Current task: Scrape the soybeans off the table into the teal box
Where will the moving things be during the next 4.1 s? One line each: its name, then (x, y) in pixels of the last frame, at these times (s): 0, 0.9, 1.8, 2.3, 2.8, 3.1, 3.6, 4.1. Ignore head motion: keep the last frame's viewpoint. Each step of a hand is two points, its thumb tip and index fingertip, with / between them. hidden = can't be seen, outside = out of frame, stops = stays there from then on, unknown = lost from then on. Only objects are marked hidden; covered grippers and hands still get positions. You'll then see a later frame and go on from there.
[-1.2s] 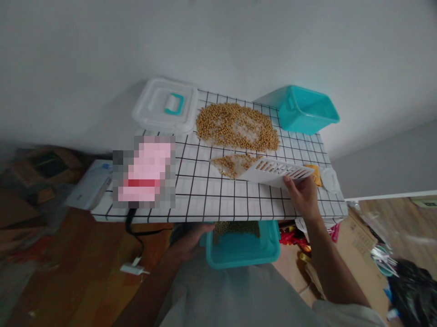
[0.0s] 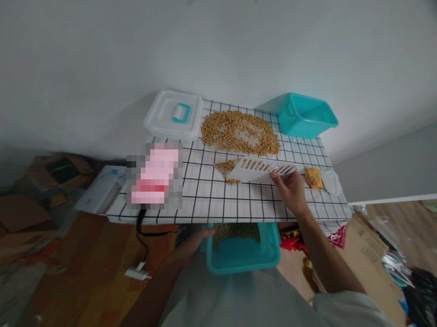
white slotted plastic scraper: (260, 170) (256, 177) (257, 201) (268, 190) (257, 173) (258, 178) (259, 187) (262, 206)
small pile of soybeans: (227, 170) (234, 165) (244, 169) (244, 169) (229, 168) (237, 166) (245, 168) (245, 168)
right hand: (273, 175)/(275, 168) (268, 181)/(272, 174) (269, 204)/(271, 199) (279, 195)/(282, 190) (270, 177)/(273, 172) (270, 182)/(273, 174) (271, 191)/(274, 187) (274, 208)/(277, 202)

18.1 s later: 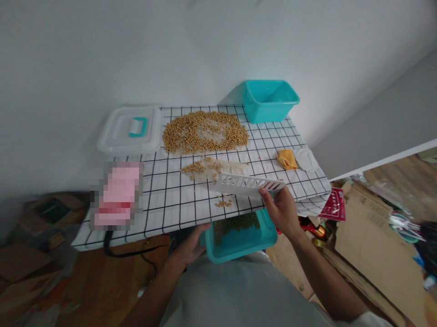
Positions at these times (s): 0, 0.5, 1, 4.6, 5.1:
white slotted plastic scraper: (247, 185) (244, 192) (246, 203) (243, 197) (244, 200)
right hand: (262, 190)/(264, 189) (259, 195)/(260, 194) (261, 206)/(263, 202) (258, 199)/(260, 196) (259, 204)/(261, 200)

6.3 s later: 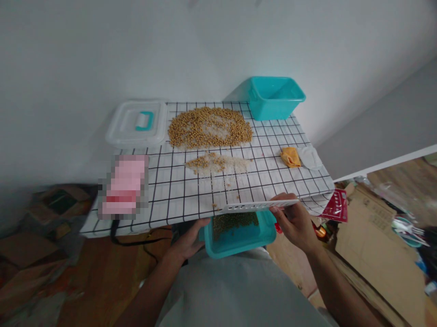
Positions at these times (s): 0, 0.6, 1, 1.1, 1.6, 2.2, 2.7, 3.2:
white slotted plastic scraper: (257, 206) (253, 202) (252, 192) (247, 191) (245, 195) (248, 198) (249, 199) (253, 194)
left hand: (210, 221)/(213, 223) (209, 229)/(211, 225) (211, 231)/(208, 227) (210, 230)/(209, 225) (208, 219)/(213, 218) (207, 230)/(208, 224) (207, 226)/(210, 224) (208, 226)/(208, 226)
right hand: (272, 208)/(273, 204) (267, 206)/(269, 203) (264, 195)/(267, 191) (261, 194)/(263, 190) (259, 195)/(261, 192) (263, 200)/(265, 196) (264, 202)/(265, 197) (265, 198)/(267, 194)

